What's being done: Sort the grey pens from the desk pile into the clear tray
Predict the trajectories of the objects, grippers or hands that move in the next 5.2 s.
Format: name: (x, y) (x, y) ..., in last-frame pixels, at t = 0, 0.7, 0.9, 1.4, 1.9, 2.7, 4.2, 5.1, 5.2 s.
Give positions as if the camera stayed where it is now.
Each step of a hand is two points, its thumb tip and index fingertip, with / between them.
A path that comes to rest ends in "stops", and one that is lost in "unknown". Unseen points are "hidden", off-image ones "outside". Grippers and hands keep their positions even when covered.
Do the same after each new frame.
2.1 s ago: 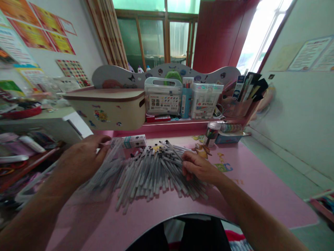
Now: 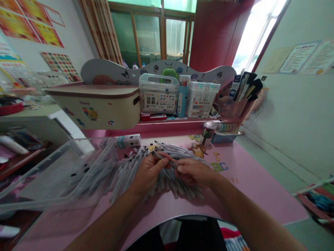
grey pen: (169, 159) (169, 158) (169, 158) (169, 162) (170, 157) (169, 158) (156, 174) (164, 156) (163, 156)
left hand: (169, 159)/(171, 160) (168, 155)/(167, 155) (168, 155)/(167, 155) (169, 160)/(170, 162) (168, 154)/(168, 155) (167, 156)/(168, 158) (169, 160)/(169, 155) (164, 153)/(168, 154) (163, 152)/(167, 154)
right hand: (175, 168)/(179, 175) (174, 163)/(174, 161) (175, 164)/(174, 166) (173, 173)/(178, 177) (174, 164)/(174, 163) (173, 165)/(171, 171) (178, 157)/(181, 161) (179, 156)/(181, 156) (179, 155)/(181, 155)

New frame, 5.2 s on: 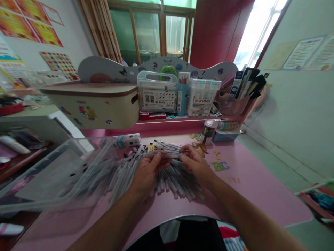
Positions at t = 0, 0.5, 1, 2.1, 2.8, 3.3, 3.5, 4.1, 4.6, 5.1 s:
grey pen: (163, 155) (164, 155) (164, 155) (161, 154) (147, 151) (159, 158) (160, 168) (172, 181) (139, 156) (63, 127)
left hand: (163, 152)/(166, 154) (162, 153)/(166, 154) (162, 152)/(166, 154) (159, 151)/(162, 153) (144, 145)/(152, 147) (163, 152)/(165, 154) (159, 154)/(161, 155) (172, 165)/(174, 162) (149, 146)/(149, 145) (74, 137)/(77, 137)
right hand: (179, 154)/(180, 155) (179, 154)/(180, 159) (179, 155)/(181, 161) (178, 158)/(181, 160) (182, 158)/(186, 160) (175, 162)/(177, 167) (183, 165)/(179, 157) (174, 169)/(163, 158) (190, 148)/(185, 143) (181, 160)/(183, 161)

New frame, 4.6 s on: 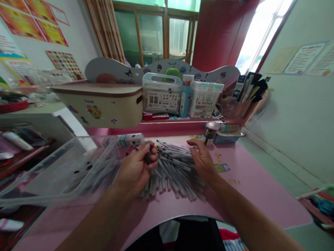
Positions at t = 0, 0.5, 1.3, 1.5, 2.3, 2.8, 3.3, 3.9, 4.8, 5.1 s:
grey pen: (143, 155) (70, 125) hidden hidden hidden hidden hidden hidden hidden hidden
grey pen: hidden hidden hidden hidden (173, 158) (171, 156) (171, 156) (170, 157) (167, 164) (164, 176)
left hand: (152, 146)/(153, 145) (81, 135)/(83, 135) (122, 139)/(123, 134) (168, 155)/(168, 148) (176, 157)/(177, 158) (174, 156)/(175, 158) (174, 157)/(176, 160) (173, 157)/(175, 159) (167, 149)/(165, 142) (177, 165)/(177, 161)
right hand: (192, 149)/(187, 143) (183, 160)/(184, 161) (184, 159)/(184, 159) (183, 158)/(184, 159) (178, 166)/(175, 171) (176, 166)/(170, 169) (176, 166)/(174, 173) (176, 166)/(168, 167) (179, 157)/(177, 161) (180, 155)/(184, 167)

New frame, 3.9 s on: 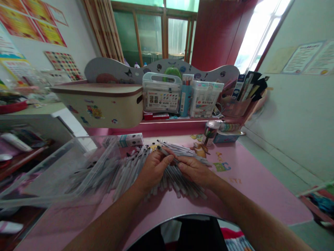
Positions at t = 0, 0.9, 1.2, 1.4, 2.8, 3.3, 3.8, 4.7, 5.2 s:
grey pen: (171, 156) (168, 163) (165, 175) (166, 160) (171, 154) (170, 154) (169, 152) (134, 143) (162, 166)
left hand: (174, 156)/(176, 159) (167, 148)/(165, 141) (178, 164)/(178, 161) (174, 159)/(176, 157) (170, 150)/(172, 152) (169, 150)/(172, 152) (167, 148)/(169, 150) (139, 139)/(144, 138) (162, 152)/(165, 157)
right hand: (177, 165)/(169, 166) (180, 156)/(178, 160) (181, 155)/(185, 166) (183, 152)/(187, 163) (183, 153)/(186, 164) (182, 154)/(185, 162) (182, 154)/(186, 160) (183, 153)/(188, 159) (183, 158)/(179, 159)

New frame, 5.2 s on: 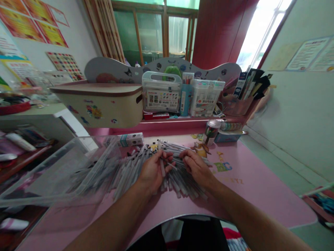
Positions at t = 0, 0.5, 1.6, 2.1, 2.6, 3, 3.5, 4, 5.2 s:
grey pen: (162, 166) (177, 178) hidden hidden hidden hidden hidden hidden hidden
left hand: (163, 152)/(165, 157) (178, 163)/(182, 161) unknown
right hand: (184, 157)/(179, 159) (182, 160)/(176, 152) (190, 155)/(188, 154) (190, 156)/(189, 154) (189, 157)/(187, 156) (184, 166)/(186, 163) (184, 161)/(183, 160) (178, 166)/(168, 163) (177, 167)/(179, 175)

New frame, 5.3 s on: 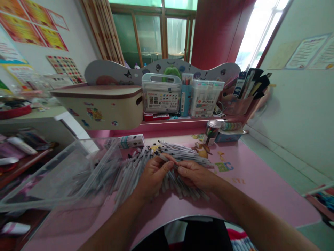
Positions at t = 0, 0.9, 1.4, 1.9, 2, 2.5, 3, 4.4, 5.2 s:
grey pen: (172, 162) (168, 161) (169, 156) (169, 157) (169, 157) (169, 157) (169, 157) (164, 157) (174, 179)
left hand: (174, 162)/(175, 163) (174, 165)/(177, 159) (168, 153)/(171, 154) (166, 153)/(169, 154) (167, 153)/(170, 154) (166, 153)/(169, 155) (166, 152)/(169, 155) (172, 155)/(172, 159) (174, 162)/(176, 160)
right hand: (177, 169)/(178, 176) (185, 153)/(188, 164) (182, 156)/(187, 161) (181, 159)/(186, 162) (183, 158)/(184, 157) (184, 154)/(184, 163) (183, 154)/(184, 167) (179, 168)/(182, 170) (182, 169)/(171, 163)

